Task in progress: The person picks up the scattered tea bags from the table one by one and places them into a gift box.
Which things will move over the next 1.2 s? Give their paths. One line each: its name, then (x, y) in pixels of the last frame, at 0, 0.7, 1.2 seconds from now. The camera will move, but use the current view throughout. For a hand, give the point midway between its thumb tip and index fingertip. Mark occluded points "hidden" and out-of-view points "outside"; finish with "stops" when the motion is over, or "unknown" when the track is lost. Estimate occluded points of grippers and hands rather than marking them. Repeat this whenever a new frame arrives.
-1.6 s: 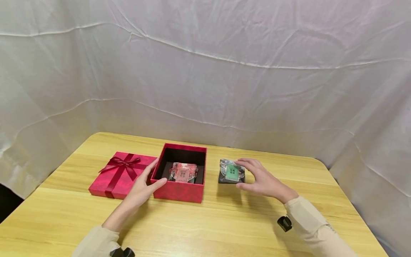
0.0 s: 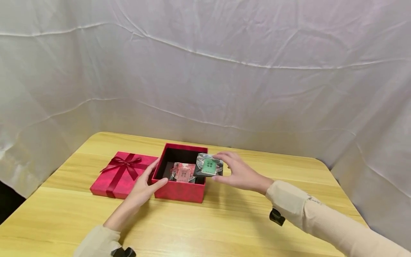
silver tea bag with green label: (209, 166) (201, 167) (193, 162)
right hand: (214, 167) (205, 167) (196, 162)

